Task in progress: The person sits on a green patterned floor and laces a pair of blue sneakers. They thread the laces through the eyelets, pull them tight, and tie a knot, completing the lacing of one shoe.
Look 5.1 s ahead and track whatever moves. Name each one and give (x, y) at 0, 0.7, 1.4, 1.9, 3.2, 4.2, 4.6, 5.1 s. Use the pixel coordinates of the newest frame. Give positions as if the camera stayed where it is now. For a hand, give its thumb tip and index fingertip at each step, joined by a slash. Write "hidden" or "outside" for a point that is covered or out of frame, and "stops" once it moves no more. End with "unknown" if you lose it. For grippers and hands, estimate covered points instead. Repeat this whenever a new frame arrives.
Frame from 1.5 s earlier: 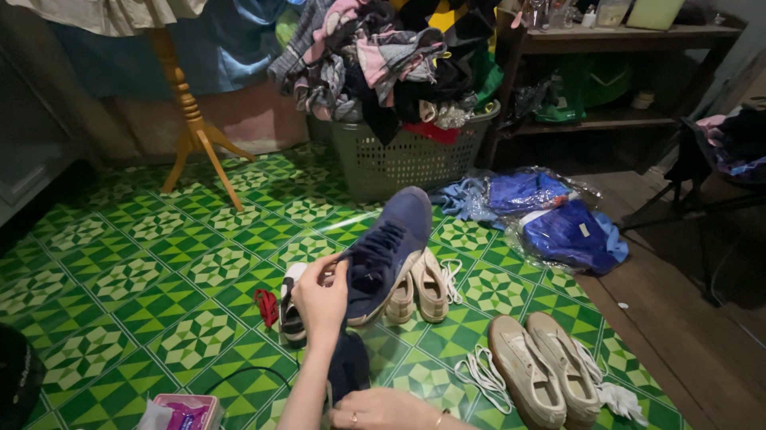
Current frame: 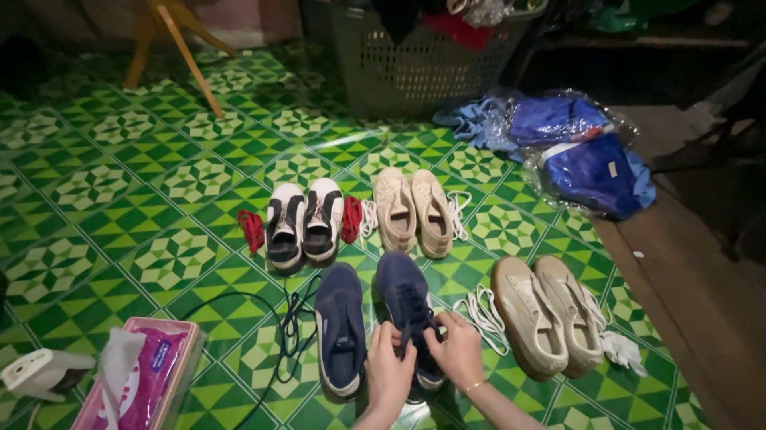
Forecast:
navy blue sneaker: (408, 313) (413, 323) (410, 317) (411, 330) stops
left hand: (410, 342)/(397, 338) (409, 333)/(405, 326) (404, 332)/(398, 329) (387, 338)/(395, 331) (400, 309)/(398, 306) (400, 315)/(396, 304) (397, 310)/(389, 301) (413, 320)/(395, 299)
right hand: (428, 328)/(435, 323) (426, 338)/(422, 327) (418, 332)/(418, 328) (442, 313)/(439, 313) (424, 313)/(426, 310) (422, 313)/(426, 307) (431, 311)/(438, 310) (423, 317)/(433, 312)

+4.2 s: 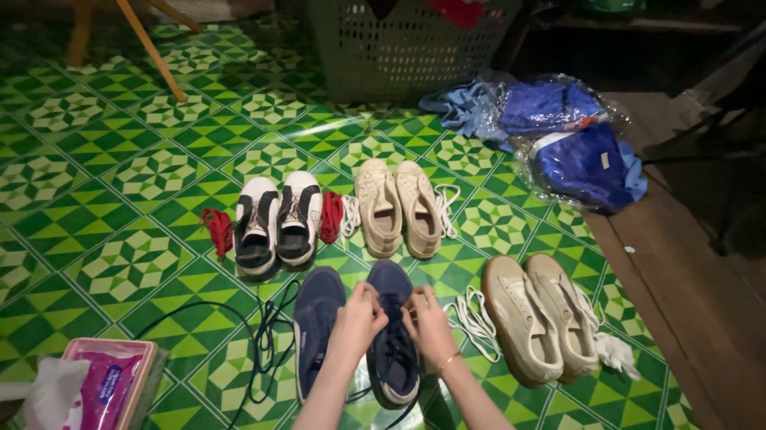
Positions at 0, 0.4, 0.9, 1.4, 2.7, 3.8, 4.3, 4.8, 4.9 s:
right hand: (405, 309)/(410, 302) (415, 307)/(422, 305) (407, 312)/(417, 306) (398, 318)/(423, 308) (401, 314)/(398, 308) (411, 304)/(416, 298) (405, 318)/(404, 308) (401, 323)/(405, 317) (409, 320)/(408, 315)

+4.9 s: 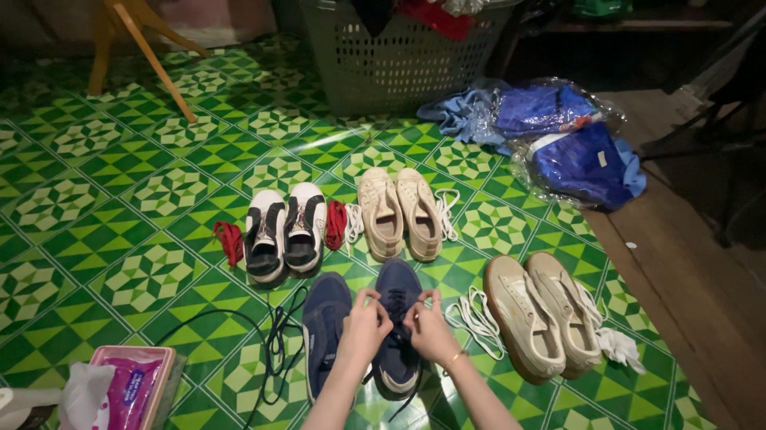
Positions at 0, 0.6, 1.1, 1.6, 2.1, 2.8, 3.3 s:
navy blue sneaker: (397, 328) (397, 328) (397, 328) (400, 325) (396, 305) stops
dark navy shoelace: (399, 315) (398, 313) (400, 317) (401, 314) (401, 308) (398, 297) (396, 300)
left hand: (387, 318)/(382, 315) (389, 321)/(386, 302) (382, 314)/(372, 306) (396, 333)/(377, 295) (390, 334)/(372, 299) (386, 315)/(377, 286) (385, 345)/(367, 314)
right hand: (412, 324)/(411, 319) (412, 319)/(414, 306) (424, 314)/(428, 310) (403, 334)/(418, 301) (415, 325)/(429, 306) (413, 312)/(425, 304) (410, 320)/(424, 307)

